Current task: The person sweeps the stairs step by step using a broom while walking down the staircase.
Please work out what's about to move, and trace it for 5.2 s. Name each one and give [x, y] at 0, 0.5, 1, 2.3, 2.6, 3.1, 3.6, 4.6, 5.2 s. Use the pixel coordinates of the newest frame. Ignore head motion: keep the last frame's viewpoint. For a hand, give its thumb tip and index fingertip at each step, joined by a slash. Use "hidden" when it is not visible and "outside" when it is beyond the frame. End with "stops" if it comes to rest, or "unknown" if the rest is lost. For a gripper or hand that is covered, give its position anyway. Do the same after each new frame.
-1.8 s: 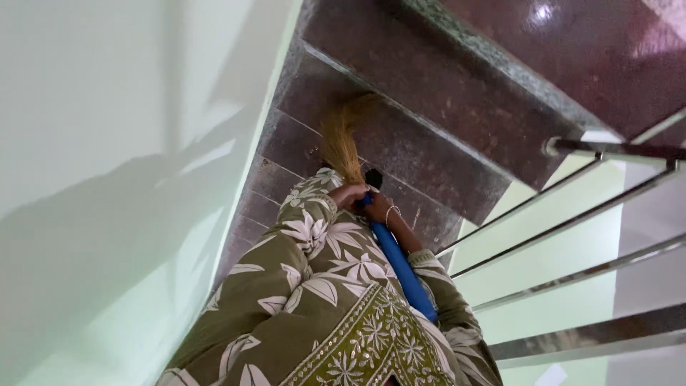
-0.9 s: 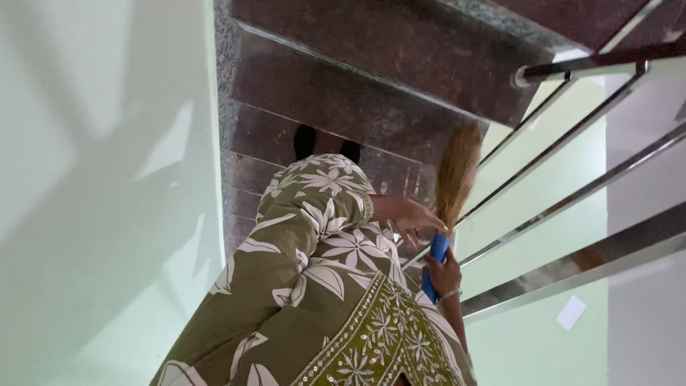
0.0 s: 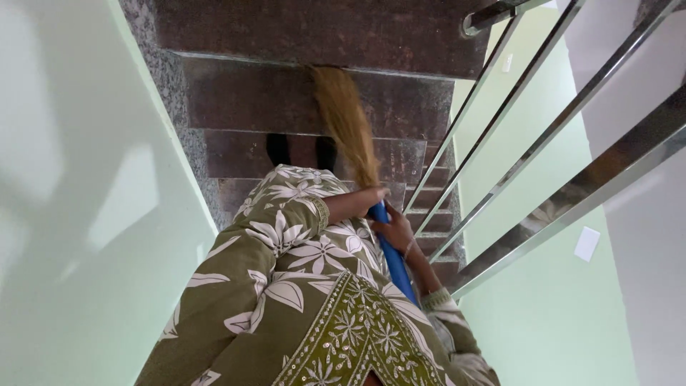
grass broom with blue handle: [374, 199] [426, 193] [385, 174] [367, 147] [369, 142] [374, 122] [371, 146] [373, 143] [373, 156]
left hand: [391, 189]/[387, 203] [400, 179]/[401, 184] [386, 164]/[385, 171] [367, 125]/[374, 137] [362, 124]/[365, 136] [366, 118]/[373, 130] [369, 121]/[375, 134] [366, 119]/[382, 134] [363, 133]/[359, 134]
right hand: [374, 225]/[380, 201] [416, 214]/[417, 208] [378, 190]/[384, 183] [367, 162]/[364, 144] [385, 164]/[372, 135] [380, 146]/[375, 116] [386, 163]/[370, 136] [381, 163]/[372, 137] [397, 178]/[381, 150]

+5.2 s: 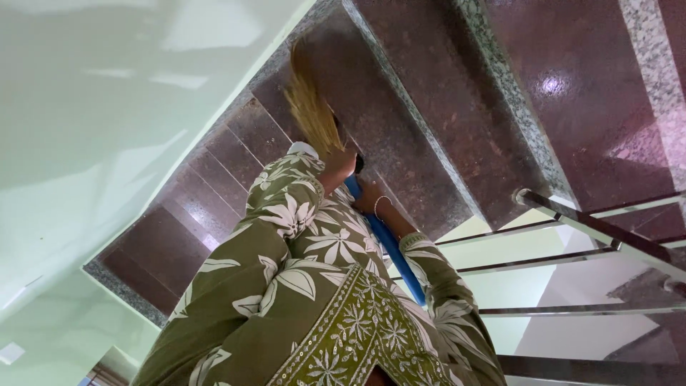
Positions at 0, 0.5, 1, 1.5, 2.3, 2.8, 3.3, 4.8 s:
grass broom with blue handle: [346, 174] [363, 180] [362, 163] [342, 163] [361, 172] [355, 165] [360, 169] [392, 188]
left hand: [354, 150]/[349, 148] [347, 134]/[327, 128] [355, 142]/[344, 133] [367, 145]/[357, 148] [382, 169]/[367, 179] [369, 153]/[371, 163] [371, 146]/[374, 158] [391, 178]/[390, 192]
right hand: [351, 205]/[356, 174] [362, 212]/[375, 178] [353, 184]/[366, 164] [343, 191]/[350, 166] [356, 182]/[354, 175] [348, 176]/[347, 169] [355, 181]/[356, 168] [397, 223]/[402, 192]

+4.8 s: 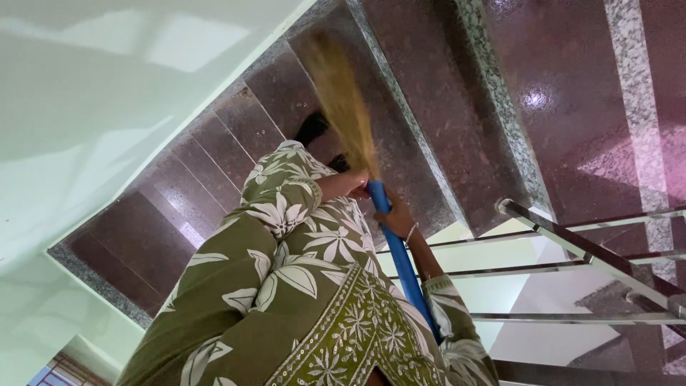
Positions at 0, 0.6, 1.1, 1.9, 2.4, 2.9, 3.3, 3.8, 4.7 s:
grass broom with blue handle: [374, 182] [359, 161] [345, 179] [368, 216] [354, 192] [334, 177] [340, 163] [345, 141] [347, 133]
left hand: [373, 174]/[371, 187] [365, 149]/[367, 161] [362, 161]/[355, 162] [355, 146]/[345, 135] [353, 181]/[345, 184] [351, 164]/[355, 175] [351, 149]/[355, 160] [357, 129]/[361, 138] [356, 123]/[363, 133]
right hand: [377, 217]/[384, 186] [354, 182]/[359, 162] [345, 204]/[351, 177] [359, 250]/[375, 225] [346, 207]/[350, 197] [329, 178]/[328, 173] [334, 173]/[333, 170] [341, 154]/[341, 146] [344, 153]/[345, 141]

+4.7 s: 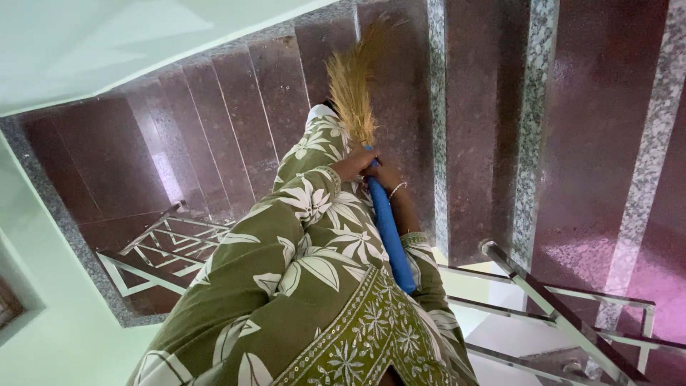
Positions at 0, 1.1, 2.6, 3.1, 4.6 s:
grass broom with blue handle: [370, 155] [385, 167] [330, 123] [349, 133] [370, 173]
left hand: [381, 149]/[383, 160] [397, 171]/[389, 177] [347, 118]/[341, 131] [362, 141]/[352, 149] [360, 170]/[348, 175]
right hand: [364, 174]/[365, 162] [381, 197]/[386, 180] [315, 142]/[340, 124] [335, 145]/[366, 140] [354, 181]/[374, 182]

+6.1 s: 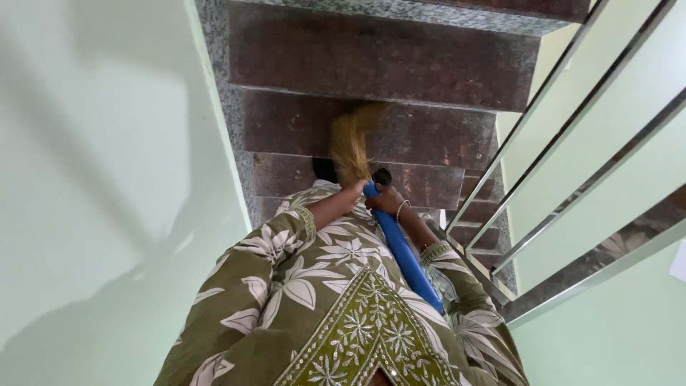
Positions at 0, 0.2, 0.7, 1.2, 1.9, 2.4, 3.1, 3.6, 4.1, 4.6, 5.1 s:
grass broom with blue handle: [368, 186] [351, 187] [354, 192] [389, 207] [323, 199] [327, 197] [362, 197] [401, 196] [433, 201] [392, 191] [375, 173]
left hand: [372, 177]/[373, 186] [360, 175]/[364, 184] [367, 177]/[373, 188] [403, 198]/[401, 204] [328, 179]/[332, 186] [329, 172]/[334, 180] [369, 180]/[373, 194] [384, 184]/[377, 196] [382, 183]/[376, 194] [376, 173]/[370, 181] [373, 167]/[371, 181]
right hand: [365, 205]/[371, 192] [350, 202]/[349, 189] [357, 209]/[351, 198] [387, 218]/[382, 225] [324, 219]/[321, 209] [335, 216]/[328, 201] [369, 199]/[360, 205] [405, 237]/[403, 218] [421, 229]/[428, 217] [403, 217]/[404, 192] [388, 193]/[380, 171]

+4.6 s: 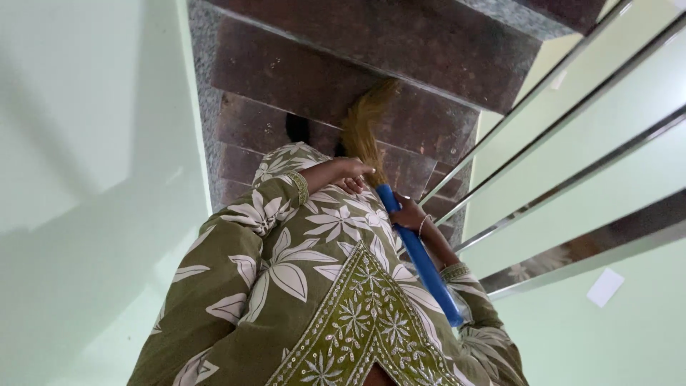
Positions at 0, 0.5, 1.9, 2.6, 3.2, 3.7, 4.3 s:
grass broom with blue handle: [383, 189] [370, 167] [378, 152] [370, 131] [352, 125] [364, 135] [359, 116]
left hand: [371, 167]/[361, 173] [367, 159]/[361, 172] [381, 137]/[386, 157] [378, 120]/[388, 127] [354, 110]/[364, 116] [372, 120]/[381, 130] [354, 124]/[359, 133]
right hand: [389, 218]/[393, 191] [383, 193]/[376, 166] [389, 169]/[381, 167] [376, 151]/[371, 144] [364, 146]/[357, 132] [377, 161]/[363, 134] [375, 143]/[372, 128]

